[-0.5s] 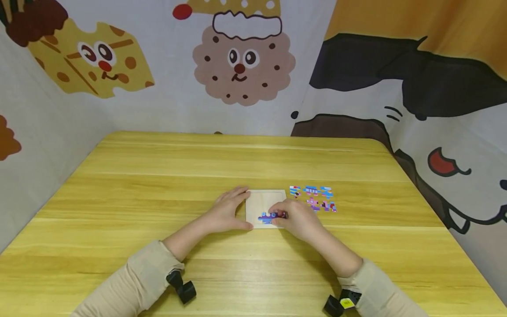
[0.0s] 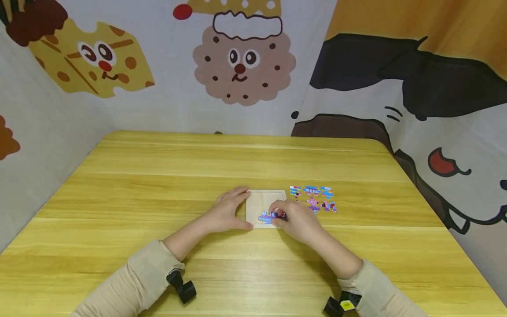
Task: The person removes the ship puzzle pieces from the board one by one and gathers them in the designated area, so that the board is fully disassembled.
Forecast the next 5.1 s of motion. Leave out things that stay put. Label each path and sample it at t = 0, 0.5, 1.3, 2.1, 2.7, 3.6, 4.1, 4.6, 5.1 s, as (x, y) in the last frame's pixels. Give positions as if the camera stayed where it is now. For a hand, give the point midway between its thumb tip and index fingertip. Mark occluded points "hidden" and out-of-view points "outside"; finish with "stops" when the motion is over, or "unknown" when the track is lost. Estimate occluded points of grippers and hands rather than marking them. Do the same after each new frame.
blue puzzle piece with ship hull middle: (267, 217) (268, 217) (275, 214) (303, 216) (315, 221) stops
right hand: (272, 220) (273, 219) (282, 214) (309, 216) (322, 220) (324, 221) (317, 216) (298, 219) (283, 219)

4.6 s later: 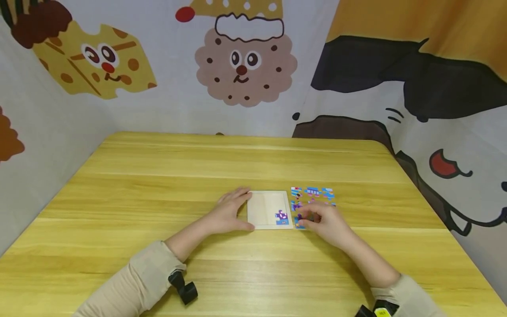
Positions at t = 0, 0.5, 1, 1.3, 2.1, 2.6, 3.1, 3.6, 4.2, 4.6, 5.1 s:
purple and blue corner puzzle piece: (282, 217) (282, 217) (281, 217) (282, 217) (282, 217) (281, 217) (299, 218) (322, 216) (336, 220) stops
right hand: (299, 220) (284, 220) (282, 219) (282, 220) (283, 218) (284, 215) (301, 215) (325, 213) (340, 217) stops

